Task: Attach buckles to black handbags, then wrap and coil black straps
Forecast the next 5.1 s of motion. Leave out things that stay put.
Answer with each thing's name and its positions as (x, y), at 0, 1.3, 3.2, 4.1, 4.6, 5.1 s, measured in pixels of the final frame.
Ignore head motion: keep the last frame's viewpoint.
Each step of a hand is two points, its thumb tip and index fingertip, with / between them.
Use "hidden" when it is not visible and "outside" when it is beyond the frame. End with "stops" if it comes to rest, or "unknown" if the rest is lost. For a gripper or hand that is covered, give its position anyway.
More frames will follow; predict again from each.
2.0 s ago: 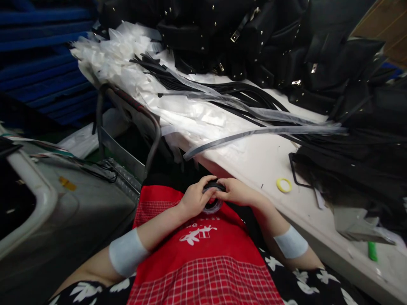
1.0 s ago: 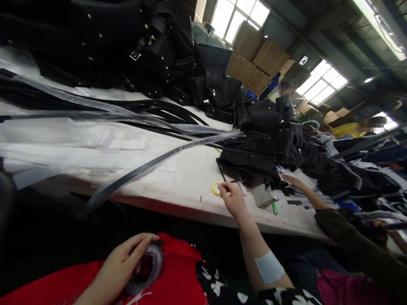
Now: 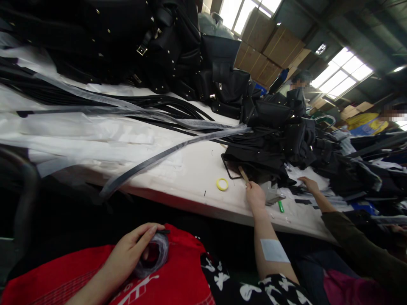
black strap in translucent sleeve: (153, 253) (148, 257) (160, 253) (155, 250) (163, 252) (167, 249)
tan and white paper strip: (244, 175) (187, 223) (162, 230) (164, 220) (170, 229) (170, 233)
right hand: (247, 184)/(244, 185) (186, 223)/(186, 226) (153, 228)/(157, 230) (164, 229)/(163, 227) (164, 235)/(169, 236) (172, 234)/(172, 230)

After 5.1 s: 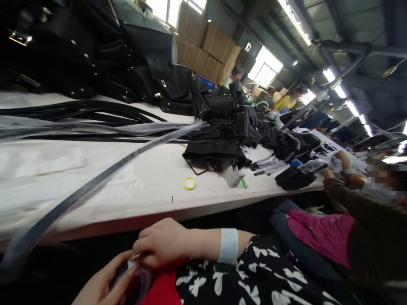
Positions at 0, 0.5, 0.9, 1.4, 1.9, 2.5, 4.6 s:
black strap in translucent sleeve: (134, 281) (141, 271) (142, 253) (141, 253) (146, 253) (131, 245) (157, 229)
tan and white paper strip: (134, 262) (142, 252) (144, 240) (139, 246) (144, 247) (131, 244) (149, 215)
right hand: (137, 262)/(137, 257) (148, 254)/(141, 246) (157, 251)/(140, 232) (244, 166)/(242, 168) (239, 183)/(241, 188) (140, 249)/(143, 254) (159, 232)/(156, 225)

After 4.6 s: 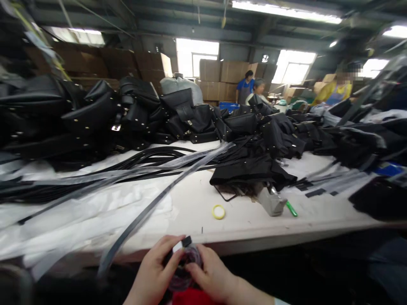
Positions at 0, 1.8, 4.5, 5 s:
black strap in translucent sleeve: (184, 264) hidden (295, 175) (295, 175)
black strap in translucent sleeve: (169, 188) (169, 188) (223, 265) (228, 253)
left hand: (185, 249)/(189, 240) (220, 162)/(225, 166) (190, 288)/outside outside
right hand: (188, 268)/(186, 259) (276, 162)/(278, 160) unknown

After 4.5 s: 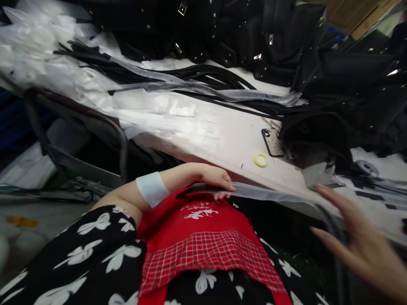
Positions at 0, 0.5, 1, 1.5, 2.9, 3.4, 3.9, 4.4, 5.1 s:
black strap in translucent sleeve: (280, 196) (271, 189) (257, 183) (277, 175) (251, 179) (243, 162) (215, 112) (234, 156) (229, 167)
left hand: (238, 193)/(228, 200) (207, 194)/(196, 198) (229, 169)/(226, 179) (261, 179)/(250, 189) (249, 157)/(251, 186) (239, 158)/(225, 175) (200, 82)/(217, 97) (234, 148)/(224, 169) (228, 136)/(230, 140)

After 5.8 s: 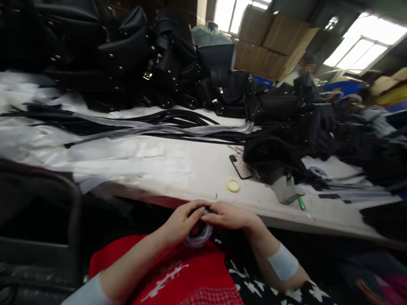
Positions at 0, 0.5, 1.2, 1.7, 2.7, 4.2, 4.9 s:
black strap in translucent sleeve: (198, 230) (199, 243) (199, 241) (197, 240) (201, 244) (198, 235) (199, 237)
tan and white paper strip: hidden hidden hidden (276, 192) (214, 241) (200, 209) (200, 221)
left hand: (204, 208)/(209, 206) (208, 221)/(210, 226) (208, 220)/(210, 224) (206, 219)/(209, 223) (207, 222)/(212, 227) (201, 216)/(203, 226) (203, 224)/(201, 235)
right hand: (203, 219)/(200, 222) (262, 175)/(258, 177) (272, 186)/(269, 187) (294, 202)/(291, 200) (229, 240)/(230, 244) (221, 202)/(218, 197) (201, 213)/(202, 216)

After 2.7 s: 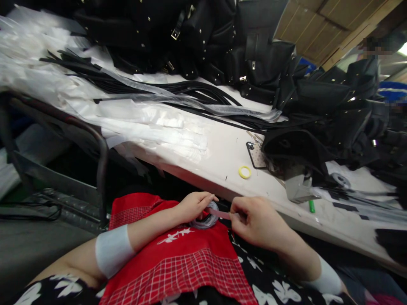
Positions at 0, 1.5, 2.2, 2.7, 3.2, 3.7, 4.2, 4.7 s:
black strap in translucent sleeve: (205, 214) (203, 206) (204, 208) (205, 207) (208, 212) (208, 214) (204, 198) (212, 186)
tan and white paper strip: (221, 214) (209, 184) (208, 195) (211, 194) (211, 202) (211, 205) (211, 189) (215, 180)
left hand: (215, 197)/(217, 203) (210, 191)/(209, 200) (210, 198)/(206, 206) (212, 200)/(208, 193) (215, 211)/(211, 206) (215, 210)/(211, 214) (217, 182)/(213, 190) (221, 176)/(218, 173)
right hand: (235, 217)/(235, 221) (232, 182)/(229, 178) (209, 188)/(210, 191) (209, 197)/(209, 198) (211, 199)/(212, 200) (211, 203)/(213, 204) (216, 197)/(210, 186) (331, 189)/(325, 187)

